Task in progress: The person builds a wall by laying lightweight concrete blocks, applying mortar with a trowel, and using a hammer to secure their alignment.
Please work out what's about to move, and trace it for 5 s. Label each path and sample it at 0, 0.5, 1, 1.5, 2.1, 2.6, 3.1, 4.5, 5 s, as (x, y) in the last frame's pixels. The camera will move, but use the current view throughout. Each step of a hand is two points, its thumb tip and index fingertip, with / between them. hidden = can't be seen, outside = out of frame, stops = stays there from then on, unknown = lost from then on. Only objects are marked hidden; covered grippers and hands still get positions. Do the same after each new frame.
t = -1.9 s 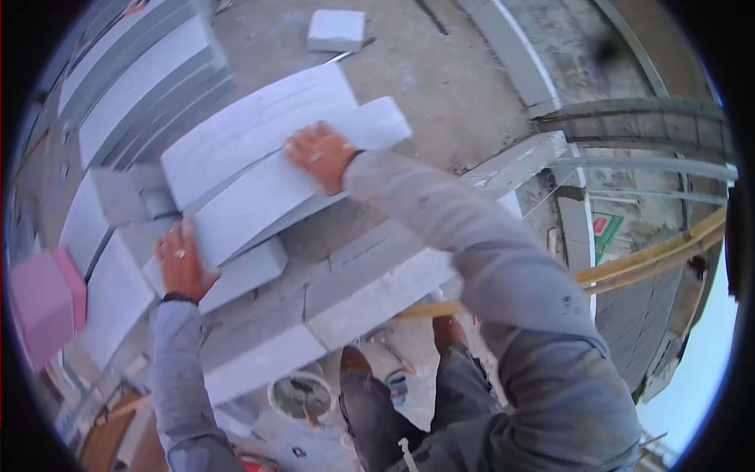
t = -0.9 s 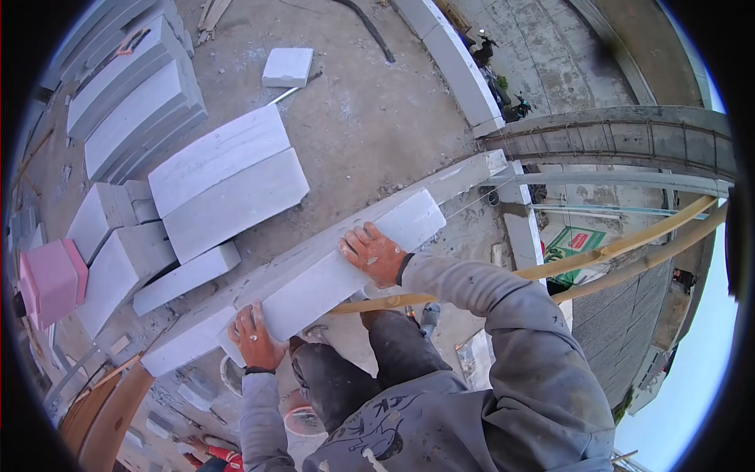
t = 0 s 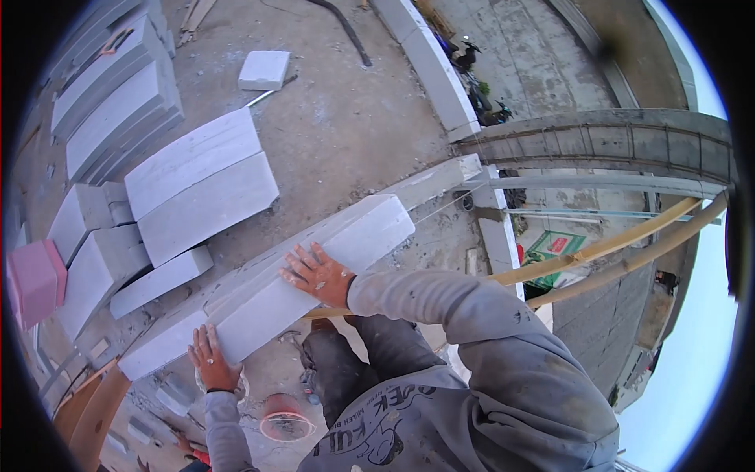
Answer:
long white lightweight concrete block: (307, 277) (311, 271) (385, 196) (446, 156) (439, 186) (430, 190) (431, 192) (433, 199) (436, 188)
right hand: (306, 287)/(285, 270) (317, 289)/(283, 267) (427, 197)/(391, 162) (490, 154)/(470, 127) (471, 183)/(454, 166) (460, 185)/(446, 171) (461, 184)/(446, 171) (488, 159)/(500, 164) (441, 137)/(446, 132)

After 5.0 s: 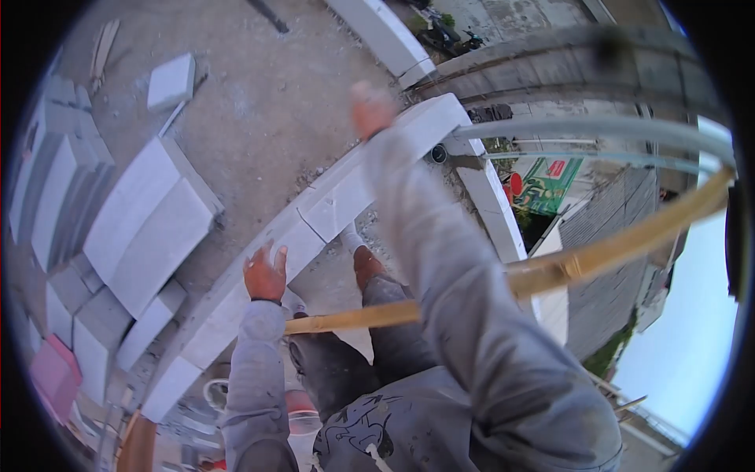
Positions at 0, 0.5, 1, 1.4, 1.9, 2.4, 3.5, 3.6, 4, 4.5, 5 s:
long white lightweight concrete block: (375, 169) (375, 169) (375, 169) (375, 169) (368, 145) (371, 144) (404, 159) stops
left hand: (283, 253)/(271, 245) (266, 358)/(262, 362) (472, 249)/(457, 238) (391, 171)/(372, 165) (320, 201)/(305, 202) (323, 200)/(310, 201) (447, 158)/(439, 150) (452, 150)/(445, 141) (452, 138)/(449, 131) stops
right hand: (353, 104)/(361, 94) (447, 319)/(443, 313) (475, 176)/(473, 175) (462, 126)/(454, 128) (463, 122)/(458, 127) (461, 118)/(459, 127) (467, 138)/(464, 135) (469, 139)/(466, 136) (466, 129)/(463, 123) (467, 131)/(462, 131) (465, 127)/(462, 129)

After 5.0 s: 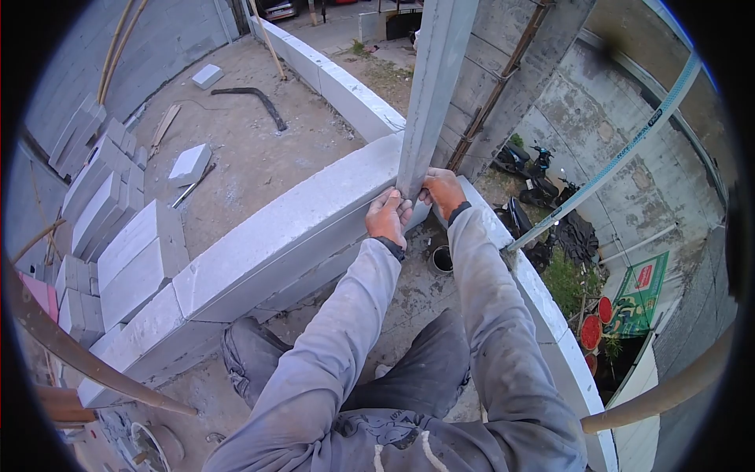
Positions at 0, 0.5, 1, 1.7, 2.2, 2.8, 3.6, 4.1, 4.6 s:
left hand: (394, 193)/(395, 189) (396, 190)/(394, 187) (394, 188)/(395, 184) (398, 192)/(395, 185) (398, 188)/(395, 182) (399, 191)/(396, 184) (176, 273)/(175, 278) stops
right hand: (421, 178)/(414, 182) (424, 177)/(418, 181) (423, 176)/(417, 178) (428, 171)/(426, 177) (428, 187)/(426, 193) (416, 196)/(412, 203) (440, 164)/(427, 168) (434, 168)/(419, 166) (436, 167)/(421, 164)

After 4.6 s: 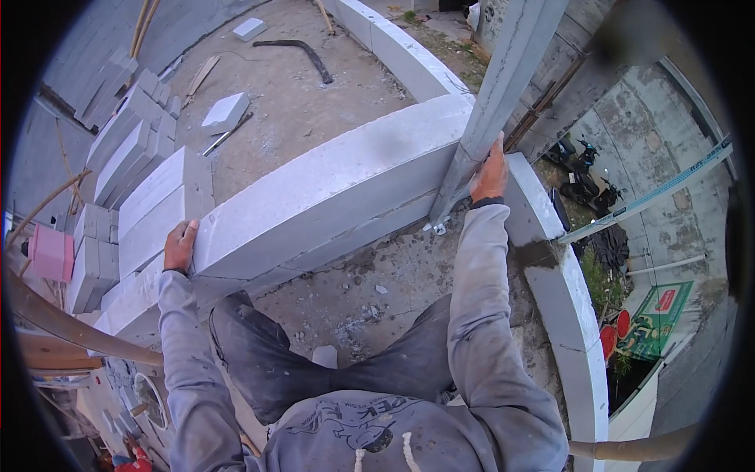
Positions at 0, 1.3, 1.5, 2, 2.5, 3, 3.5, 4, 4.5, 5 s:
long white lightweight concrete block: (336, 189) (322, 193) (319, 195) (318, 195) (324, 190) (322, 194) (315, 193) stops
left hand: (194, 222)/(195, 226) (194, 223)/(192, 230) (194, 223)/(194, 230) (193, 223)/(193, 227) (193, 222)/(193, 226) (197, 219)/(196, 227) (180, 250)/(171, 247) (191, 466)/(198, 465) (236, 444)/(230, 443) (234, 423)/(231, 420)
right hand: (502, 136)/(484, 131) (488, 128)/(480, 129) (485, 123)/(483, 124) (490, 121)/(485, 122) (485, 125)/(476, 133) (497, 130)/(492, 134) (522, 208)/(520, 197) (304, 374)/(343, 381) outside outside

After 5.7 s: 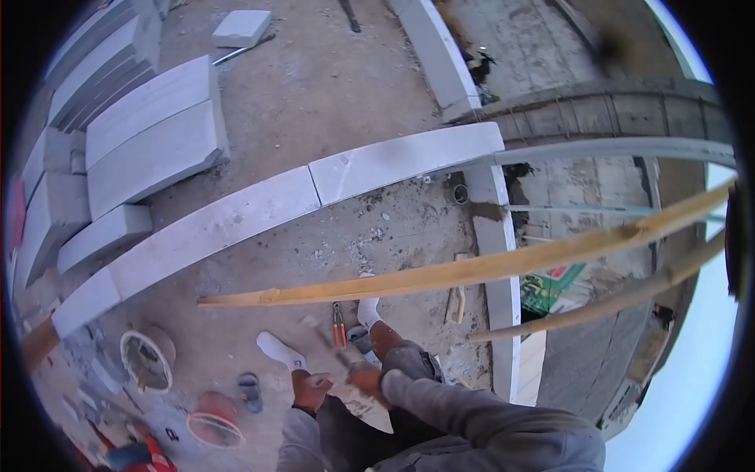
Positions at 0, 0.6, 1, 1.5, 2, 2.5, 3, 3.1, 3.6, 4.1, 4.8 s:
claw hammer with wooden handle: (339, 354) (465, 246) (472, 199) (527, 170) (474, 186) (474, 172) (500, 168) (474, 173) (556, 341) hidden (452, 97)
left hand: (325, 379)/(326, 384) (331, 139)/(311, 135) (337, 164)/(322, 158) (337, 163)/(322, 158) (337, 163)/(323, 159) (337, 162)/(323, 158) (335, 164)/(321, 158) (335, 164)/(321, 159) (338, 164)/(322, 159) (335, 166)/(313, 165) (335, 161)/(310, 161)
right hand: (360, 391)/(348, 383) (445, 278)/(447, 284) (445, 221)/(441, 230) (507, 182)/(478, 187) (477, 195)/(452, 211) (487, 179)/(464, 191) (493, 174)/(469, 186) (481, 179)/(459, 195) (536, 367)/(533, 383) unknown

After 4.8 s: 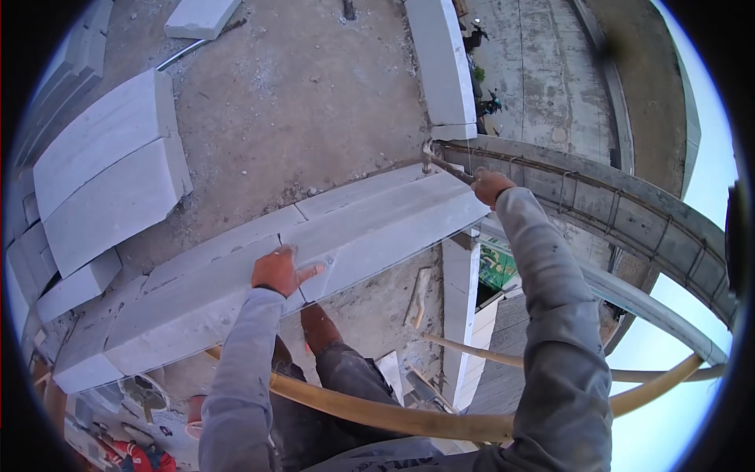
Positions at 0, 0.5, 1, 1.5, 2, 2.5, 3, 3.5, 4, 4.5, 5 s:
claw hammer with wooden handle: (457, 175) (453, 160) (446, 173) (453, 169) (452, 219) (455, 254) (471, 259) (412, 253) (408, 259) (413, 313) outside
left hand: (321, 271)/(290, 251) (319, 269)/(289, 245) (319, 268)/(289, 246) (319, 269)/(291, 247) (321, 274)/(293, 251) (320, 273)/(292, 249) (322, 274)/(292, 251) (320, 273)/(293, 249) (322, 275)/(292, 256) (203, 282)/(190, 267) (199, 453)/(191, 449)
right hand: (475, 185)/(477, 183) (468, 175)/(466, 173) (463, 182)/(462, 180) (461, 179)/(465, 182) (417, 226)/(411, 233) (452, 242)/(437, 249) (456, 241)/(441, 245) (411, 241)/(398, 246) (399, 244)/(388, 251) (388, 306)/(373, 318) outside

